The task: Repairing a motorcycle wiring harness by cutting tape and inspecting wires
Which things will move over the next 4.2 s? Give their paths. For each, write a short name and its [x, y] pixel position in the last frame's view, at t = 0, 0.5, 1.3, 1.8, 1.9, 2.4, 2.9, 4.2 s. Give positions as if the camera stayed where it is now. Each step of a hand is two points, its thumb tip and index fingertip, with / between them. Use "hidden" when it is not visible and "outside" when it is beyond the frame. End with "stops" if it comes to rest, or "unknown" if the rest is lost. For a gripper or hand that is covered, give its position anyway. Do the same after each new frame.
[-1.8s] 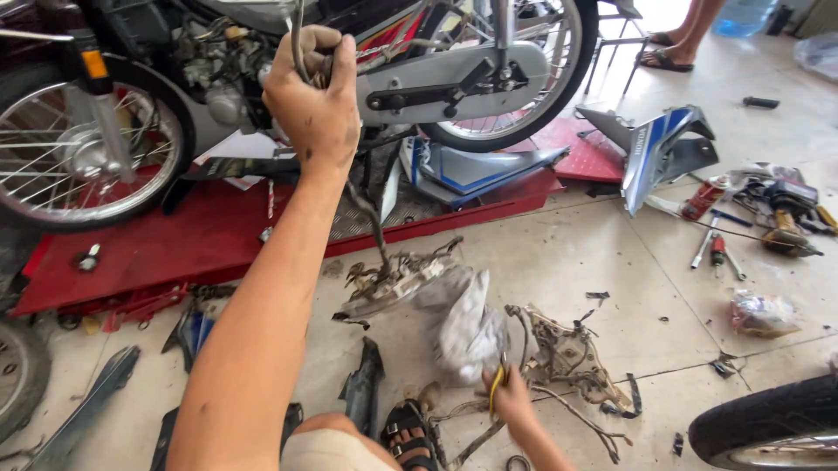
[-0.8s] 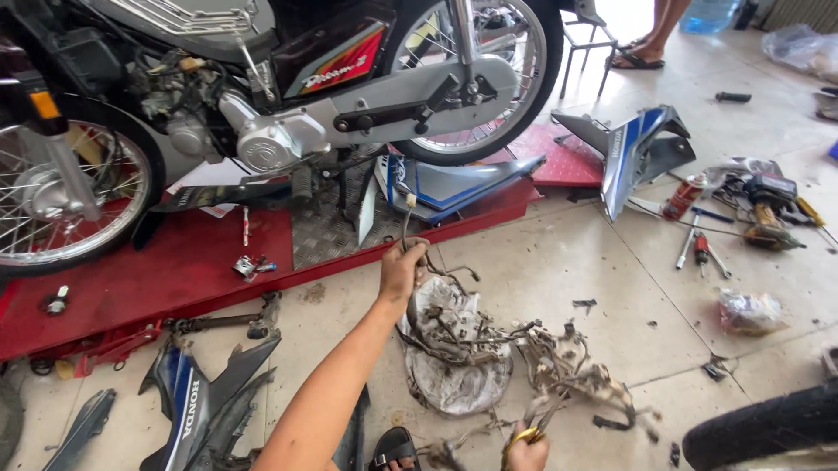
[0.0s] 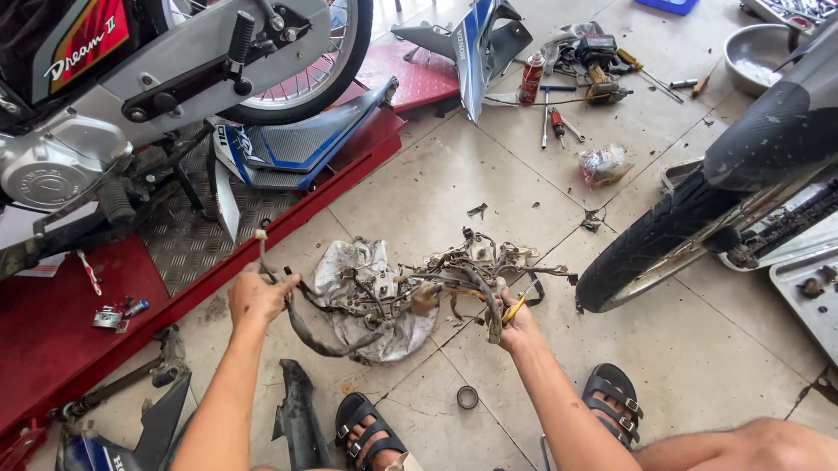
yellow-handled scissors: [516, 307] [504, 308] [496, 289] [508, 282] [506, 280] [495, 286] [547, 259] [516, 355]
chrome-trimmed housing with wiring harness: [373, 304] [352, 302] [370, 317] [371, 308] [375, 306] [374, 308] [366, 312] [365, 309]
beige plastic housing with wires: [484, 266] [482, 265] [457, 274] [467, 269] [468, 268] [475, 271] stops
tan connector boot with short wires: [424, 298] hidden hidden hidden hidden hidden [403, 353] hidden
left hand: [300, 279]/[277, 274] [418, 295]/[420, 289] [448, 314]/[457, 300] [444, 312]/[455, 301] [449, 312]/[458, 305] [459, 330]/[448, 312] [450, 312]/[456, 312] [430, 313]/[452, 275]
right hand: [510, 285]/[506, 294] [498, 287]/[492, 292] [483, 287]/[483, 288] [481, 279]/[492, 282] [477, 282]/[489, 282] [462, 300]/[474, 284] [519, 273]/[529, 250] [492, 356]/[517, 385]

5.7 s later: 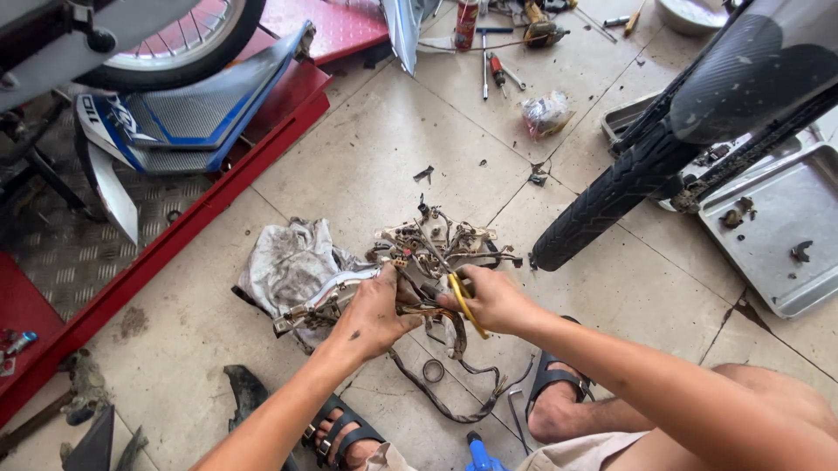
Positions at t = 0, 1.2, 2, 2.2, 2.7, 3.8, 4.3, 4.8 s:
yellow-handled scissors: [456, 285] [476, 238] [466, 222] [467, 216] [460, 257] [519, 332] stops
chrome-trimmed housing with wiring harness: [327, 298] [332, 310] [347, 309] [347, 307] [350, 309] [366, 304] [345, 309] [336, 321]
beige plastic housing with wires: [435, 246] [423, 247] [430, 245] [431, 243] [429, 246] [451, 255] [445, 252] [442, 261]
tan connector boot with short wires: hidden hidden hidden hidden [387, 362] [526, 344] [562, 320] [539, 314]
left hand: [418, 323]/[402, 296] [440, 277]/[440, 305] [456, 293]/[452, 303] [447, 290]/[452, 305] [442, 298]/[441, 305] [509, 252]/[517, 274] [540, 219]/[552, 236] [509, 228]/[527, 242]
right hand: [439, 297]/[455, 289] [466, 213]/[470, 232] [461, 215]/[464, 216] [460, 207]/[462, 213] [441, 269]/[457, 243] [504, 213]/[498, 230] [575, 135]/[559, 167] [565, 172]/[560, 180]

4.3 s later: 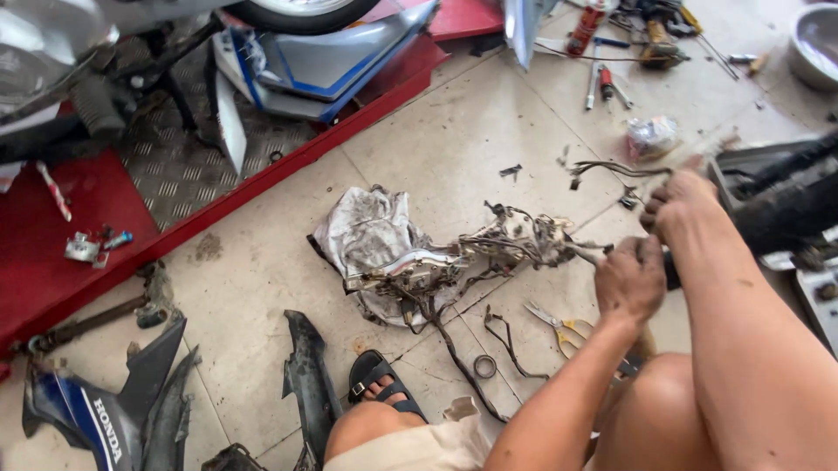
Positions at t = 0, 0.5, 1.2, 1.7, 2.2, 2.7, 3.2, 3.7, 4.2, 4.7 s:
yellow-handled scissors: [563, 328] [563, 328] [563, 328] [563, 328] [563, 328] [560, 346] [533, 353] [532, 341] [555, 339] [548, 338]
chrome-trimmed housing with wiring harness: [409, 272] [395, 283] [414, 279] [404, 278] [419, 286] [441, 309] [477, 302] [472, 300] [469, 306] [471, 315]
beige plastic housing with wires: [513, 239] [505, 248] [532, 242] [516, 237] [503, 246] [550, 255] stops
tan connector boot with short wires: [642, 348] [618, 335] [586, 318] [575, 310] [546, 307] [461, 349] [454, 333] [441, 331] [435, 338] [440, 346]
left hand: [652, 238]/[654, 258] [612, 238]/[623, 257] [582, 238]/[594, 272] [614, 243]/[614, 264] [582, 231]/[588, 252] [493, 281]/[492, 285] [501, 296]/[508, 272] [499, 281]/[501, 276] [511, 289]/[509, 283] [524, 299]/[524, 293]
right hand: [712, 154]/[683, 185] [677, 190]/[671, 198] [634, 165]/[625, 178] [569, 208]/[577, 217] [609, 359]/[593, 358] [584, 372]/[582, 360] [520, 373]/[530, 345] [506, 334]/[505, 326] [524, 326]/[526, 327] [510, 325]/[517, 325]

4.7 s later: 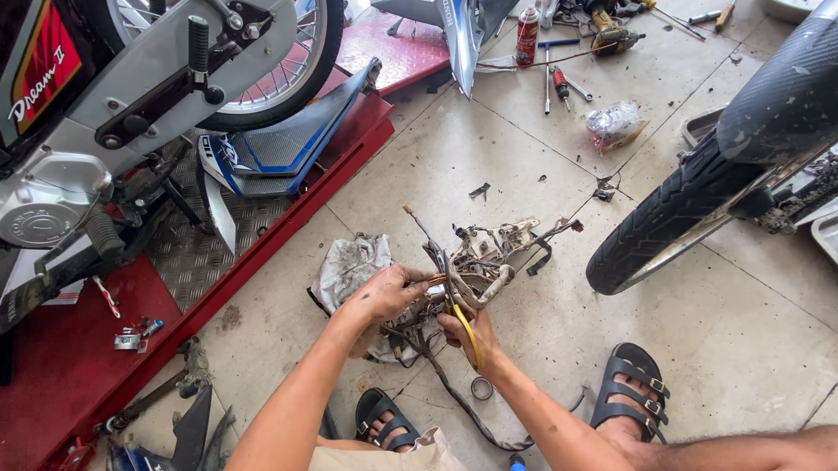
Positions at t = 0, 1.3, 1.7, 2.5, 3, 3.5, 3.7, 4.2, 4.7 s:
yellow-handled scissors: [461, 318] [453, 323] [449, 332] [496, 371] stops
chrome-trimmed housing with wiring harness: [412, 317] [405, 324] [403, 308] [387, 320] stops
beige plastic housing with wires: [495, 249] [495, 249] [495, 249] [492, 248] [477, 239] [442, 180] [454, 181] stops
tan connector boot with short wires: [363, 343] hidden hidden hidden [336, 326] [330, 320] [357, 306] [394, 290] [410, 304]
left hand: [426, 288]/[435, 284] [419, 300]/[427, 301] [394, 290]/[394, 288] [378, 292]/[378, 296] [349, 301]/[343, 303] [324, 305]/[326, 304] [337, 292]/[325, 283] [372, 241]/[379, 250] [386, 255]/[384, 244]
right hand: [438, 316]/[447, 315] [432, 328]/[432, 313] [431, 326]/[447, 310] [500, 239]/[502, 261] [465, 183]/[468, 186] [450, 193]/[465, 186] [453, 265]/[465, 235] [398, 299]/[396, 281] [414, 294]/[404, 283]

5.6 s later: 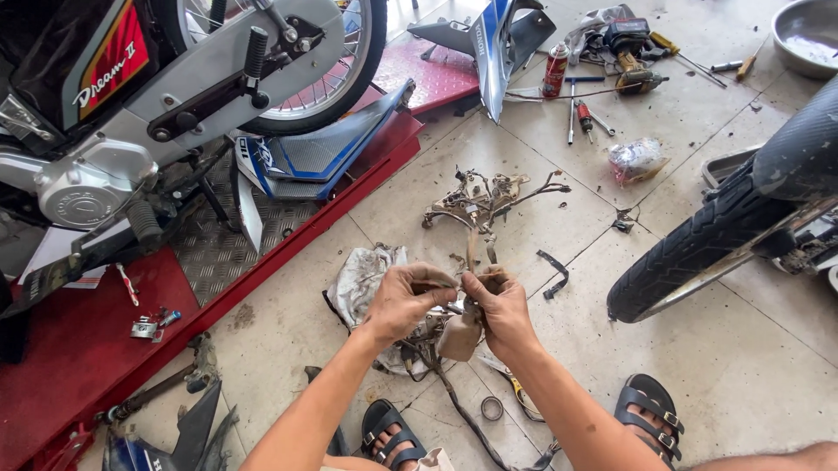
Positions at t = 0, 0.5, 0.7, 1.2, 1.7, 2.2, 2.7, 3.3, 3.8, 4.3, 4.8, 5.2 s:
chrome-trimmed housing with wiring harness: [422, 334] [422, 334] [422, 334] [422, 334] [422, 334] [422, 334] [422, 334] [422, 334] [422, 334] [422, 334] [413, 329] [387, 320]
tan connector boot with short wires: [460, 332] [440, 327] [436, 331] [448, 331] [443, 325] [438, 333] [439, 297] [485, 299] [521, 338] [543, 359] stops
left hand: [458, 292]/[455, 279] [423, 249]/[453, 252] [454, 284]/[445, 270] [440, 279]/[442, 274] [409, 258]/[398, 233] [469, 305]/[465, 321] [445, 303]/[437, 310] [406, 310]/[393, 292] [358, 336]/[341, 326] [357, 331]/[353, 314] [412, 352]/[408, 330] [437, 376]/[434, 356]
right hand: [465, 274]/[474, 282] [451, 288]/[453, 284] [457, 284]/[459, 282] [448, 287]/[449, 285] [455, 285]/[456, 274] [503, 248]/[500, 246] [521, 271]/[539, 256] [474, 317]/[485, 301] [523, 358]/[525, 340] [549, 444]/[548, 449] [486, 444]/[484, 434] [437, 369]/[437, 368]

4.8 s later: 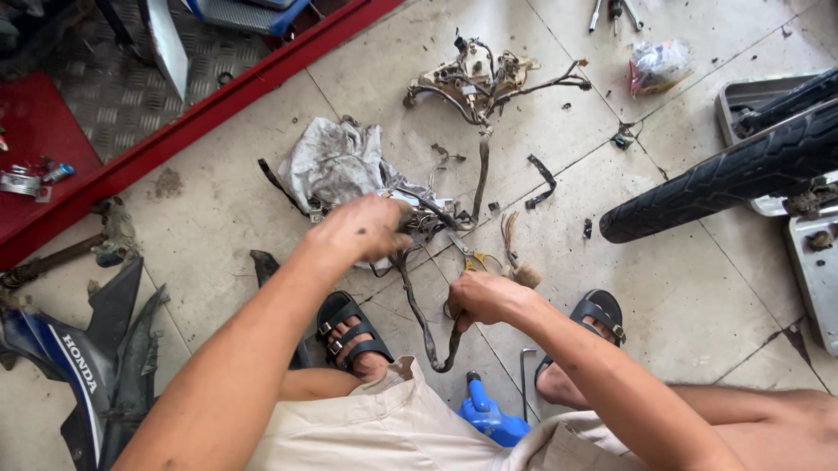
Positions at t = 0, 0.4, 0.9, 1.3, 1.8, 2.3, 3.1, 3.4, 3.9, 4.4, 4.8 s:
yellow-handled scissors: [475, 262] [475, 262] [475, 262] [475, 262] [475, 262] [475, 262] [475, 262] [475, 262] [475, 262] [466, 254] [502, 281]
chrome-trimmed housing with wiring harness: [409, 216] [390, 203] [413, 205] [399, 194] [387, 151] [371, 178] [389, 167] [388, 164] [389, 162] [366, 149] [378, 144]
left hand: [408, 243]/[401, 217] [440, 272]/[431, 248] [418, 159]/[427, 173] [296, 22]/[299, 27] outside [451, 172]/[453, 162] [447, 259]/[443, 254] [453, 263]/[453, 255] [442, 225]/[451, 217] [429, 214]/[436, 208] [446, 243]/[445, 244]
right hand: [461, 332]/[461, 323] [435, 263]/[433, 262] [481, 132]/[483, 115] [493, 281]/[496, 266] [471, 332]/[459, 301] [574, 286]/[562, 267] [471, 294]/[470, 291] [481, 287]/[478, 282] [479, 261]/[473, 249] [473, 284]/[472, 277] [496, 322]/[503, 291]

